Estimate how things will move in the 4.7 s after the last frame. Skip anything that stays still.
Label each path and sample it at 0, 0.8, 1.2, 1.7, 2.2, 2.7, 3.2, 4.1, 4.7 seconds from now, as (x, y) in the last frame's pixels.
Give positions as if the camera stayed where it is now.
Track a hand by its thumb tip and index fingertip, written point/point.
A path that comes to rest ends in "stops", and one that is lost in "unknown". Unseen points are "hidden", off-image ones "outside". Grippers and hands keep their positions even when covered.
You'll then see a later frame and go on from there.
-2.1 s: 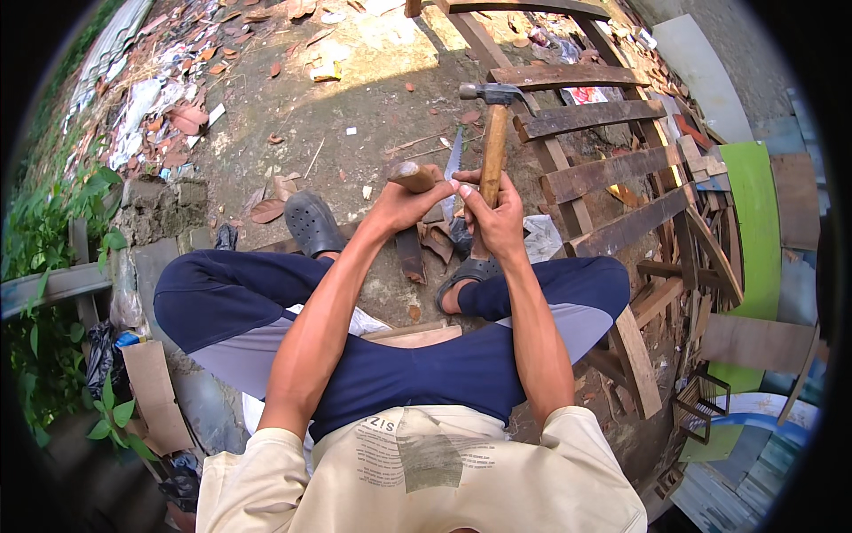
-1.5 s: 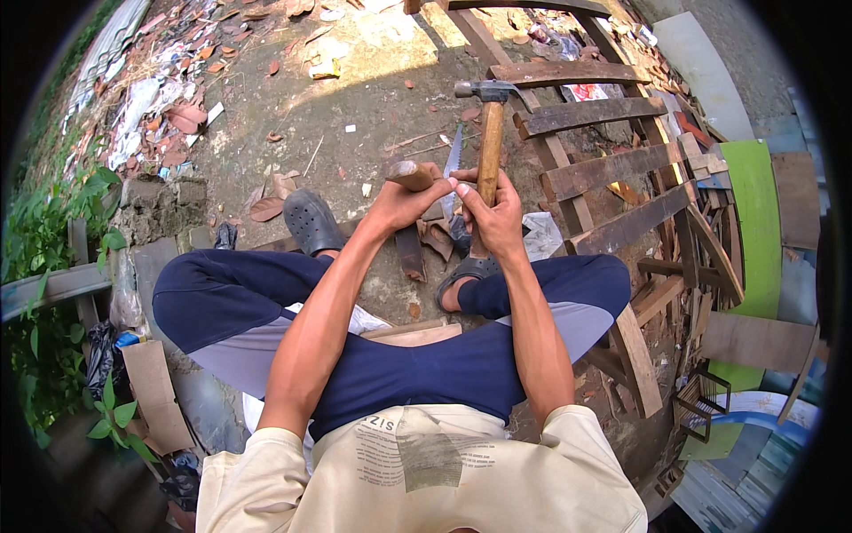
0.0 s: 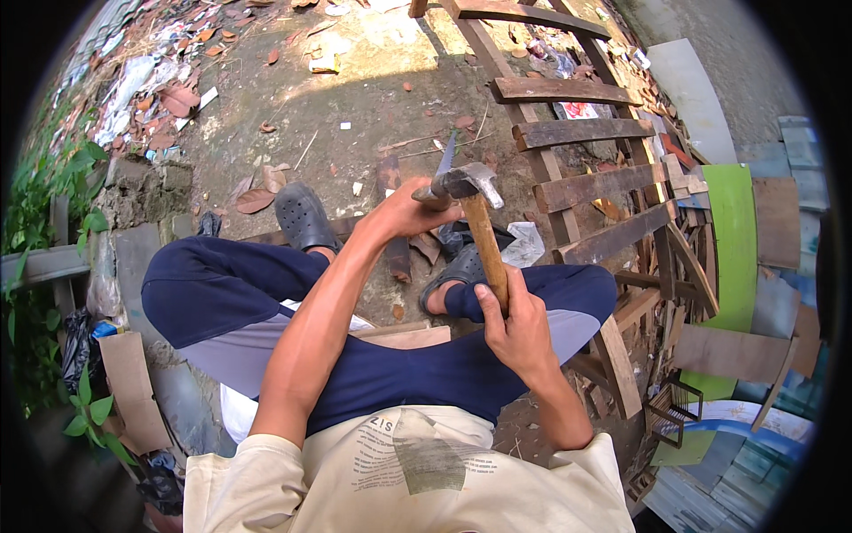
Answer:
claw hammer with wooden handle: (485, 240) (496, 244) (478, 246) (475, 226) (473, 225) (473, 225) (502, 211) (469, 237) (472, 233)
machete with wooden handle: (430, 199) (432, 206) (418, 209) (404, 181) (411, 186) (412, 187) (416, 190) (420, 198) (414, 203)
left hand: (464, 214)/(445, 209) (459, 220)/(444, 214) (445, 218)/(426, 217) (444, 181)/(427, 194) (449, 188)/(427, 201) (451, 188)/(431, 202) (454, 197)/(434, 207) (457, 206)/(442, 205) (450, 214)/(431, 216)
right hand: (485, 289)/(498, 264) (483, 292)/(491, 278) (469, 286)/(478, 268) (465, 248)/(472, 248) (464, 248)/(471, 246) (464, 247)/(471, 245) (485, 250)/(488, 245) (468, 285)/(476, 273) (467, 282)/(475, 271)

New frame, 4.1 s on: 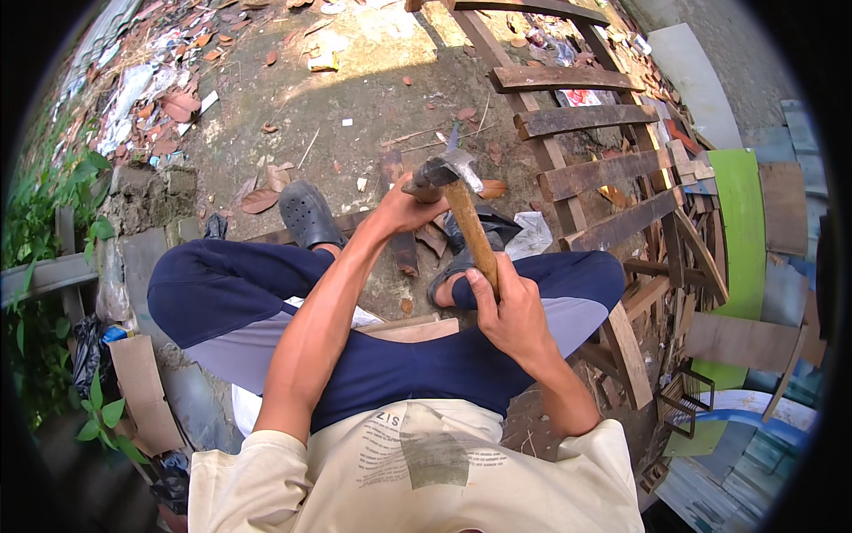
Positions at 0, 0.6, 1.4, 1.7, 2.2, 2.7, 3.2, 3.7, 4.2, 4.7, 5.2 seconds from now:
claw hammer with wooden handle: (471, 229) (474, 225) (495, 220) (493, 220) (497, 219) (497, 219) (503, 214) (512, 207) (465, 222) (474, 230) (502, 229)
machete with wooden handle: (422, 192) (417, 197) (409, 162) (417, 167) (424, 178) (430, 181) (430, 181) (425, 181) stops
left hand: (459, 198)/(444, 198) (452, 206)/(434, 209) (440, 155)/(421, 151) (449, 169)/(431, 170) (447, 192)/(435, 192) (447, 199)/(436, 195) (446, 198)/(435, 197) (447, 199)/(438, 194) (439, 202)/(438, 194) (428, 200)/(428, 193) (432, 206)/(440, 199)
right hand: (471, 277)/(479, 264) (471, 274)/(478, 263) (484, 240)/(484, 258) stops

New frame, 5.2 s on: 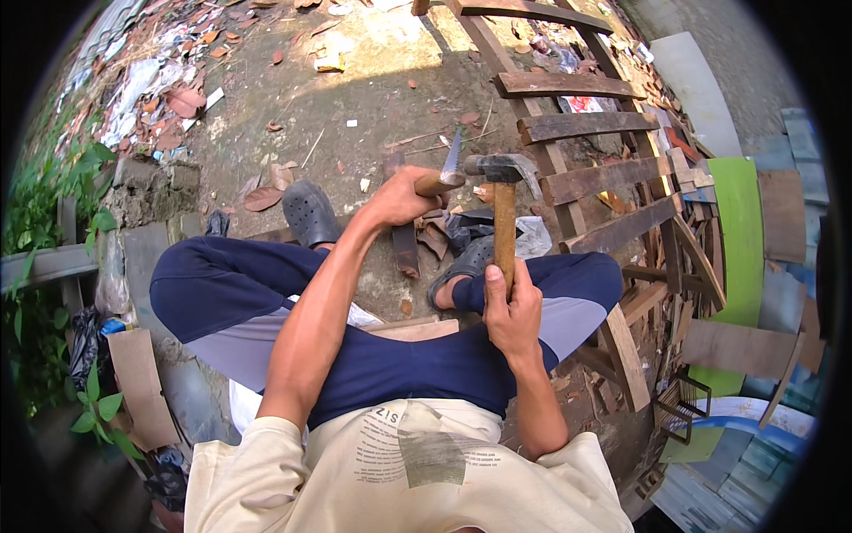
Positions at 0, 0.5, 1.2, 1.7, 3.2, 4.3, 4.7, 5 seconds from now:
machete with wooden handle: (429, 185) (403, 174) (409, 174) (416, 182) (418, 188) (417, 181) (428, 188) (428, 189)
left hand: (435, 206)/(443, 199) (419, 186)/(424, 183) (422, 194)/(428, 191) (427, 203)/(434, 198) (429, 209)/(436, 199) (430, 200)/(435, 198) (436, 206)/(444, 200) (436, 209)/(447, 200)
right hand: (490, 265)/(489, 270) (488, 269)/(488, 276) (484, 266)/(482, 276) (484, 266)/(481, 273) (477, 282)/(486, 265) (487, 246)/(487, 257) stops

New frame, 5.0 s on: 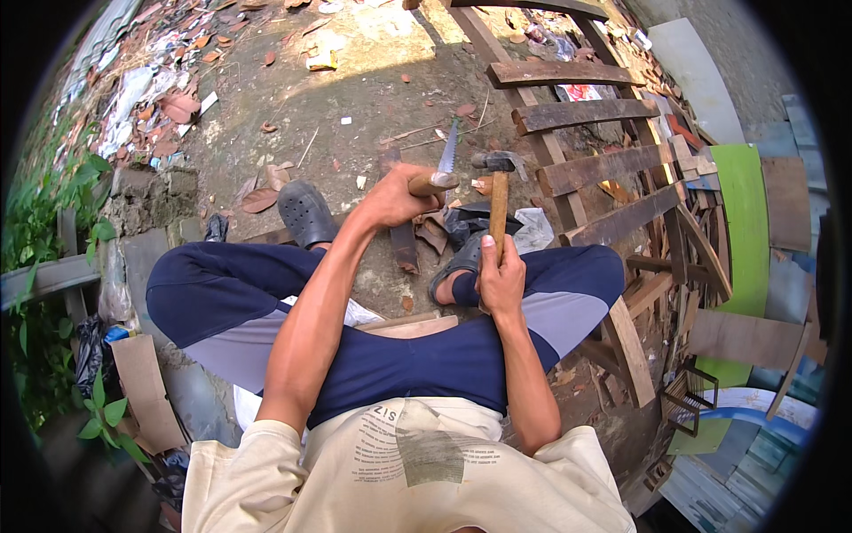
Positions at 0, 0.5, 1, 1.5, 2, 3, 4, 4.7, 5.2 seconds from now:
claw hammer with wooden handle: (498, 213) (524, 217) (474, 235) (521, 260) (496, 238) (493, 258) (482, 250) (521, 243) (521, 244)
machete with wooden handle: (422, 185) (423, 188) (423, 191) (421, 191) (415, 192) (424, 198) (411, 198) (436, 255) (438, 269)
left hand: (431, 205)/(443, 195) (434, 210)/(443, 202) (434, 211)/(442, 200) (429, 209)/(436, 201) (426, 209)/(430, 204) (430, 213)/(436, 207) (416, 212)/(423, 208) (443, 261)/(448, 248) (440, 288)/(452, 282)
right hand: (486, 236)/(486, 252) (498, 254)/(496, 252) (473, 273)/(480, 264) (485, 291)/(490, 288) (483, 287)/(488, 287) (475, 291)/(481, 291) (475, 284)/(480, 290) (507, 267)/(493, 278) (507, 268)/(493, 278)

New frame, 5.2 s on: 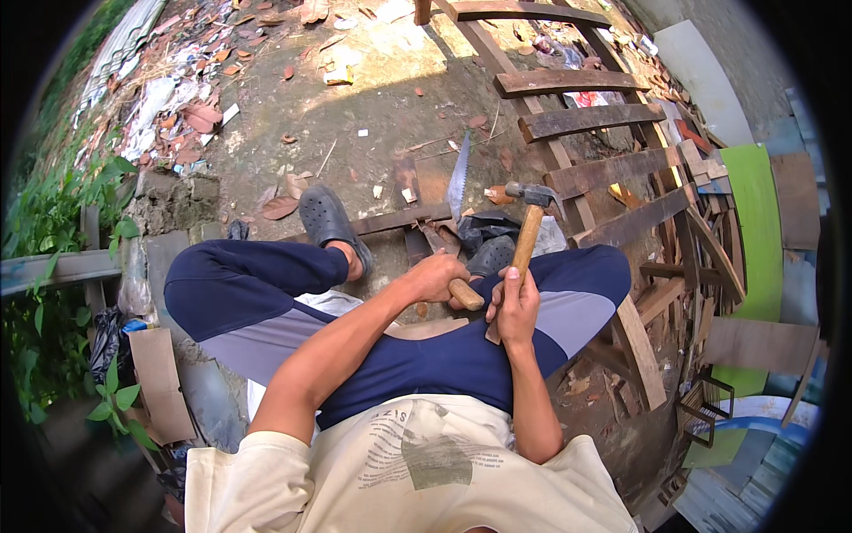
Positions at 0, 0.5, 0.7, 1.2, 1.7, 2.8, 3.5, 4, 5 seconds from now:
claw hammer with wooden handle: (526, 244) (524, 242) (520, 241) (521, 239) (503, 230) (442, 251) (481, 224) (470, 196) (489, 150)
machete with wooden handle: (449, 273) (445, 226) (423, 194) (413, 186) (413, 184) (404, 188) (420, 202) (406, 193) (465, 170)
left hand: (451, 292)/(462, 286) (451, 240)/(458, 231) (446, 199)/(447, 182) (440, 171)/(428, 191) (441, 172)/(422, 189) (421, 155)/(412, 171) (430, 164)/(423, 181) (397, 128)/(400, 152) (423, 108)/(437, 138)
right hand: (512, 267)/(499, 278) (512, 265)/(498, 276) (510, 263)/(496, 275) (509, 262)/(496, 274) (493, 254)/(487, 270) (453, 264)/(462, 254) (493, 236)/(505, 232) (458, 215)/(480, 227) (459, 179)/(479, 171)

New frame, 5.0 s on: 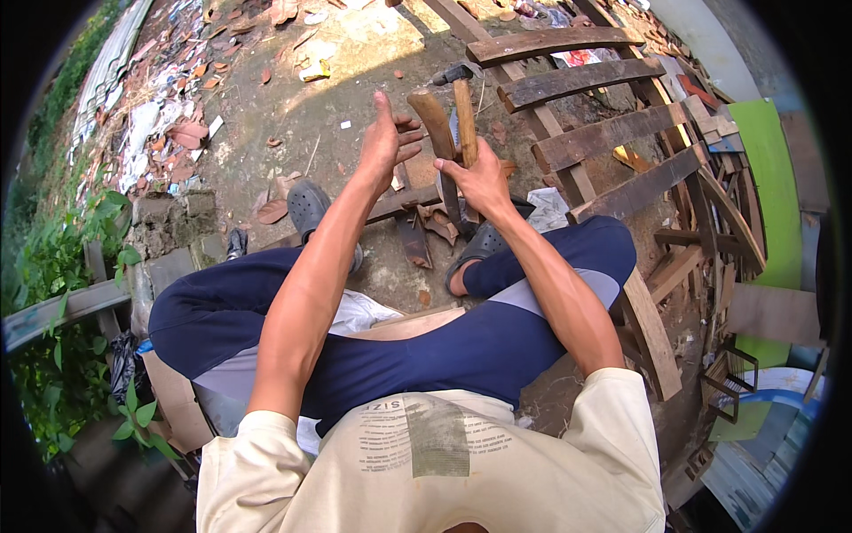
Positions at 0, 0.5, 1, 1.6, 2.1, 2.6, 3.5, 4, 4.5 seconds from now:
claw hammer with wooden handle: (466, 127) (483, 117) (492, 140) (488, 138) (493, 139) (490, 142) (484, 146) (479, 142) (473, 139)
machete with wooden handle: (443, 152) (453, 132) (468, 156) (466, 160) (472, 157) (469, 159) (466, 166) (460, 162) (467, 151)
dark notched wooden plank: (373, 209) (373, 209) (328, 177) (322, 167) (326, 154) (322, 146) (315, 156) (335, 181) (342, 186)
left hand: (385, 94)/(412, 122) (388, 208)/(375, 203) (404, 204)/(396, 170) (398, 203)/(382, 174) (387, 178)/(376, 166) (407, 175)/(402, 155) (409, 191)/(394, 172) (340, 192)/(349, 212) (351, 201)/(353, 212)
right hand: (437, 162)/(460, 150) (444, 146)/(467, 137) (456, 171)/(476, 164) (456, 174)/(475, 165) (460, 171)/(477, 160) (458, 177)/(477, 164) (458, 186)/(473, 172) (453, 179)/(470, 168) (476, 167)/(489, 153)

